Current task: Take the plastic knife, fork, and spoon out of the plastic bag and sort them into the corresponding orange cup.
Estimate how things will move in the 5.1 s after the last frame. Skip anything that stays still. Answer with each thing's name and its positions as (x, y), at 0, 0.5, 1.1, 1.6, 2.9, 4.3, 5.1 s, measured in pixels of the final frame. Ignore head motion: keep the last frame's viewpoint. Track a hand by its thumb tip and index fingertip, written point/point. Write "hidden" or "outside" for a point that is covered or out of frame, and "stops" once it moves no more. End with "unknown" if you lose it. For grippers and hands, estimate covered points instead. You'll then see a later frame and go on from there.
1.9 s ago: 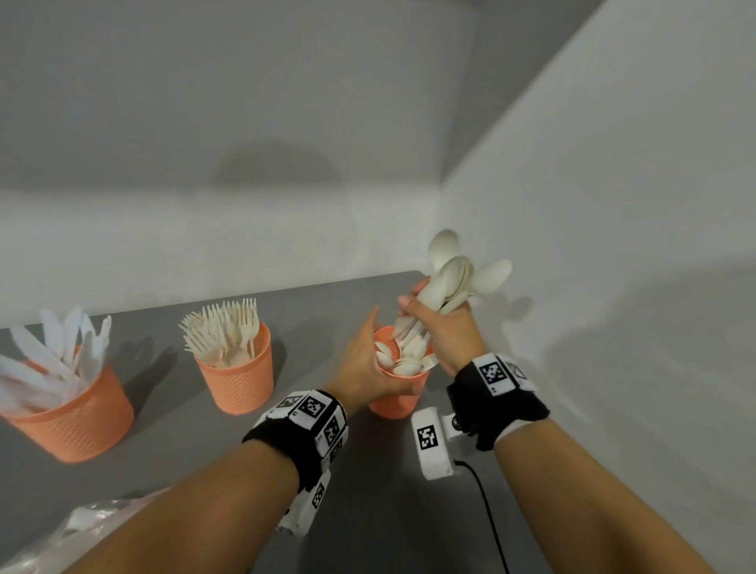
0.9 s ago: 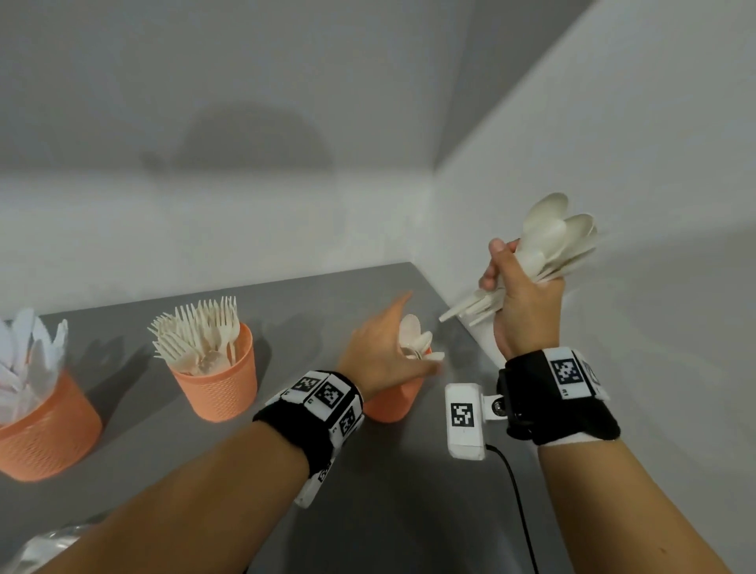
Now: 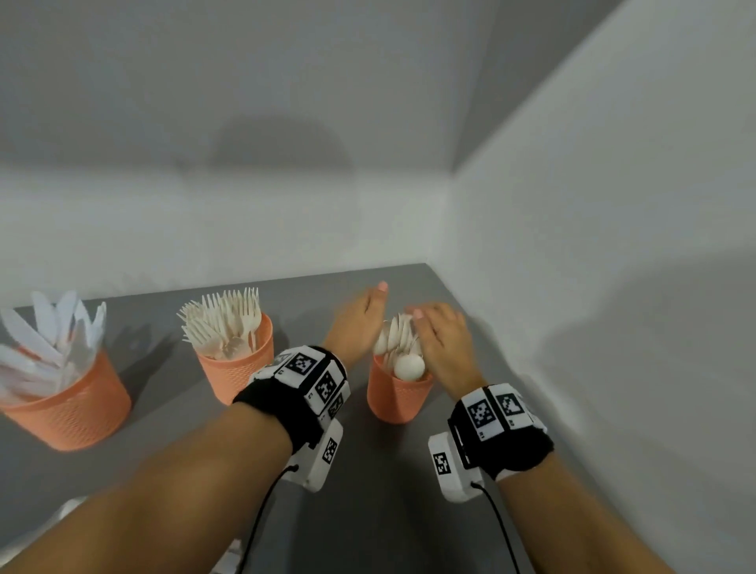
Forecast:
clear plastic zip bag: (59, 521) (59, 521) outside outside outside outside outside
left hand: (384, 280)/(392, 301) (156, 472)/(132, 497) outside/(19, 527) outside outside outside outside
right hand: (418, 312)/(404, 312) (192, 461)/(179, 461) outside/(106, 554) outside/(89, 557) outside outside outside

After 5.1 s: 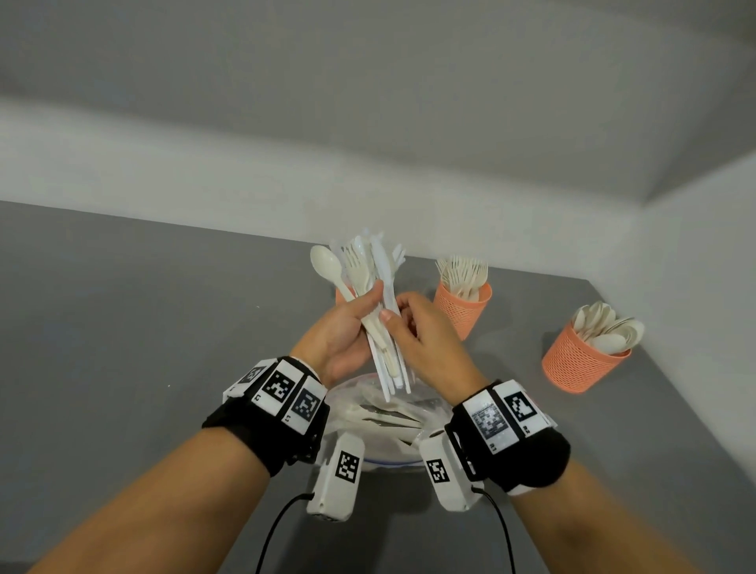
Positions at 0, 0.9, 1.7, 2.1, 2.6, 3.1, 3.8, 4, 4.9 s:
bunch of mixed plastic cutlery: (372, 310) (357, 304) (307, 284) (313, 285) (334, 283) (350, 291) (343, 291) (342, 282) (366, 289)
few white plastic knives: hidden (373, 281) (395, 208) (368, 262) hidden hidden hidden hidden hidden
left hand: (382, 280)/(397, 279) (373, 289)/(388, 279) (334, 281)/(337, 281) (337, 278)/(344, 282) (355, 266)/(370, 267) (376, 263)/(387, 280) (368, 274)/(373, 268) (367, 268)/(381, 268) (375, 272)/(393, 265)
right hand: (380, 306)/(382, 305) (367, 308)/(361, 296) (376, 220)/(376, 216) (354, 261)/(363, 242) (328, 328)/(342, 278) (344, 330)/(328, 308) (363, 292)/(374, 281) (356, 311)/(356, 286) (381, 285)/(372, 296)

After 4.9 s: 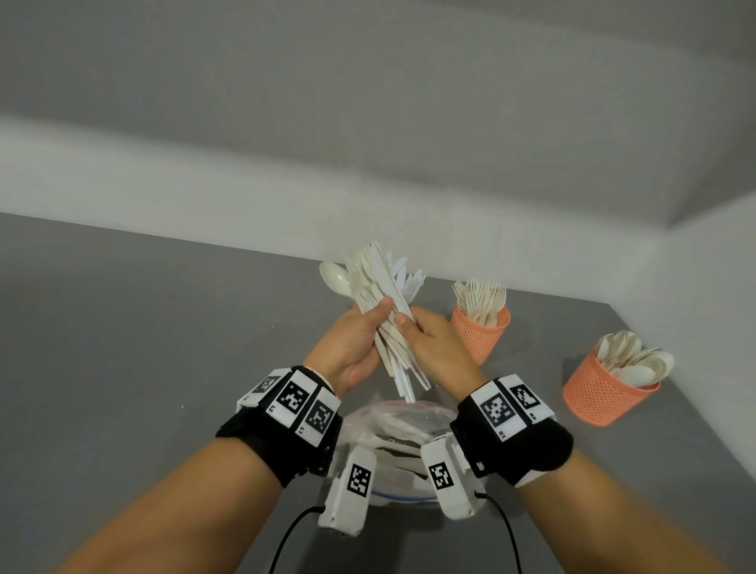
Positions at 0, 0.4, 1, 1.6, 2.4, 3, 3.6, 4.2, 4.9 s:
bunch of mixed plastic cutlery: (382, 315) (384, 312) (382, 317) (356, 308) (337, 311) (321, 309) (280, 295) (296, 306) (302, 304)
bunch of white plastic knives: hidden hidden (409, 299) (391, 311) (391, 319) (398, 333) (432, 337) (399, 240) (366, 278)
left hand: (391, 297)/(410, 290) (399, 296)/(410, 286) (403, 301)/(409, 293) (389, 296)/(399, 294) (361, 298)/(369, 292) (342, 298)/(335, 292) (298, 283)/(295, 281) (317, 293)/(313, 292) (320, 286)/(318, 285)
right hand: (398, 311)/(387, 322) (398, 302)/(389, 302) (406, 308)/(395, 324) (383, 363)/(388, 323) (391, 343)/(395, 344) (400, 364)/(399, 380) (418, 346)/(405, 347) (381, 240)/(388, 231) (356, 278)/(363, 288)

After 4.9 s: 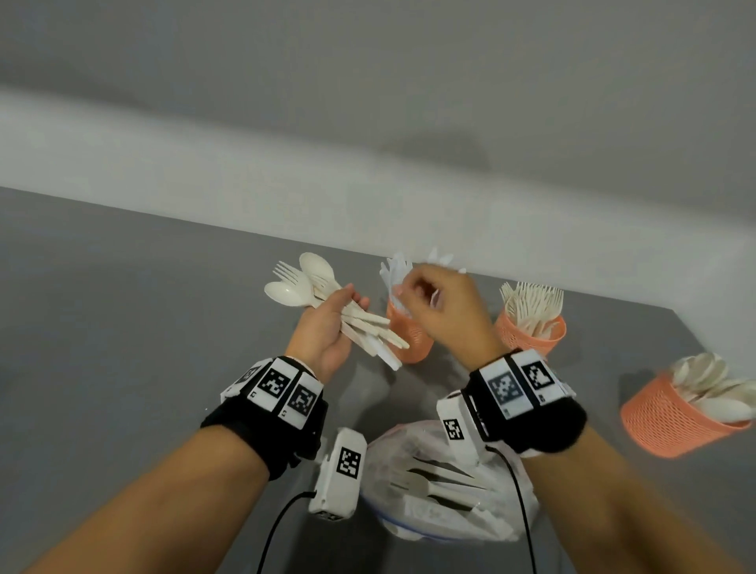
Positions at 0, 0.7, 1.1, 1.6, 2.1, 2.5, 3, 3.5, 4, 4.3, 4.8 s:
bunch of mixed plastic cutlery: (333, 308) (335, 306) (293, 303) (346, 315) (389, 319) (423, 332) (432, 341) (430, 346) (442, 358) (446, 355) (465, 359)
single white plastic knife: hidden (391, 344) (440, 312) (436, 288) hidden hidden hidden hidden hidden hidden hidden
bunch of white plastic forks: hidden hidden hidden hidden hidden hidden (494, 337) (552, 323) (525, 330) (538, 310) (533, 341)
left hand: (353, 287)/(351, 287) (356, 290)/(345, 279) (310, 285)/(303, 278) (371, 302)/(377, 288) (422, 318)/(433, 305) (463, 336)/(469, 311) (459, 331)/(483, 334) (464, 355)/(484, 339) (475, 373)/(484, 379) (479, 372)/(505, 365) (499, 371)/(517, 375)
right hand: (397, 284)/(403, 295) (399, 357)/(403, 354) (462, 336)/(459, 336) (423, 308)/(427, 303) (399, 295)/(399, 287) (444, 284)/(445, 292) (456, 313)/(451, 318) (564, 249)/(556, 256) (501, 271)/(486, 300) (550, 274)/(527, 279) (499, 303)/(513, 325)

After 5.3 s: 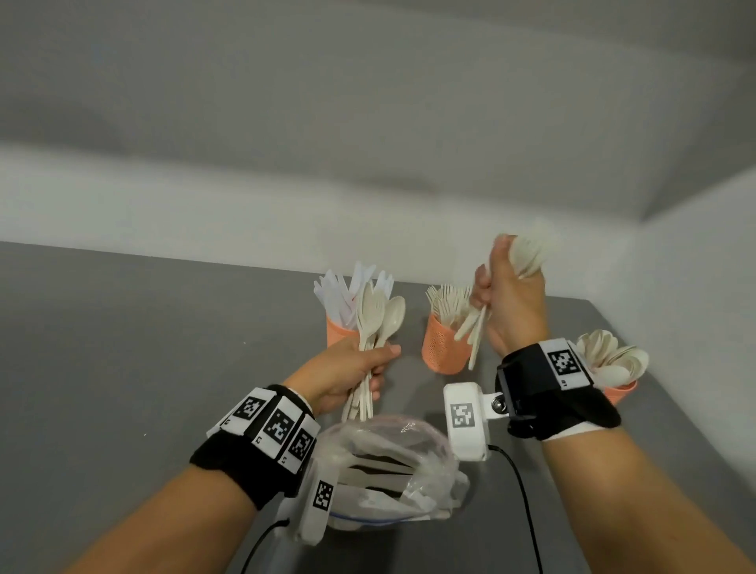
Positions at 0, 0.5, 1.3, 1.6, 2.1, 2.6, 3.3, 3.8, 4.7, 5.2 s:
clear plastic zip bag: (385, 473) (385, 473) (385, 473) (385, 473) (385, 473) (385, 473) (385, 473) (385, 473) (344, 447) (324, 426)
bunch of mixed plastic cutlery: (370, 346) (370, 320) (392, 287) (407, 293) (550, 324) (726, 346) (586, 366) hidden hidden hidden
bunch of white plastic forks: (502, 290) (410, 330) (456, 295) (436, 299) hidden hidden hidden hidden hidden hidden
bunch of mixed plastic cutlery: hidden hidden hidden hidden hidden hidden hidden hidden (341, 442) (369, 403)
left hand: (401, 348)/(384, 360) (386, 310)/(398, 311) (408, 290)/(413, 280) (420, 296)/(428, 290) (564, 341)/(568, 343) (621, 375)/(605, 319) (599, 326)/(599, 340) (525, 342)/(513, 352) (292, 414)/(312, 395) (278, 404)/(301, 387)
right hand: (497, 233)/(492, 252) (388, 301)/(382, 315) (445, 279)/(465, 265) (443, 280)/(435, 289) (534, 298)/(542, 287) (718, 321)/(741, 315) (610, 330)/(595, 318) (527, 329)/(519, 324) (364, 460)/(356, 425) (356, 437)/(352, 417)

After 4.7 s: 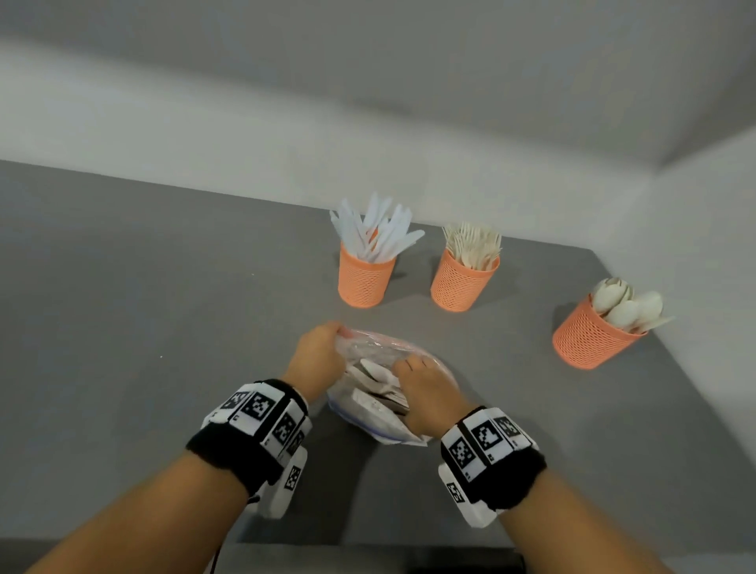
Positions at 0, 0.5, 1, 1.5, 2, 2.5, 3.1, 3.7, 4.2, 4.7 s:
clear plastic zip bag: (380, 388) (369, 367) (366, 375) (370, 384) stops
bunch of mixed plastic cutlery: (380, 383) (416, 345) (509, 304) (406, 278) (380, 277) (377, 280) (374, 281) (374, 277) (368, 280) (296, 257)
few white plastic knives: hidden hidden hidden hidden hidden (402, 300) (422, 278) (440, 224) (452, 203) (416, 205)
left hand: (331, 355)/(349, 336) (318, 344)/(340, 327) (323, 354)/(305, 327) (418, 308)/(423, 276) (396, 287)/(410, 284) (394, 292)/(402, 281) (398, 293)/(406, 279) (394, 302)/(398, 287) (384, 292)/(391, 288) (315, 257)/(321, 259)
right hand: (405, 401)/(395, 367) (402, 378)/(399, 359) (484, 282)/(500, 285) (387, 265)/(382, 266) (386, 267)/(378, 265) (393, 267)/(377, 268) (389, 271)/(393, 283) (406, 210)/(407, 218) (429, 180)/(422, 192) (404, 197)/(401, 200)

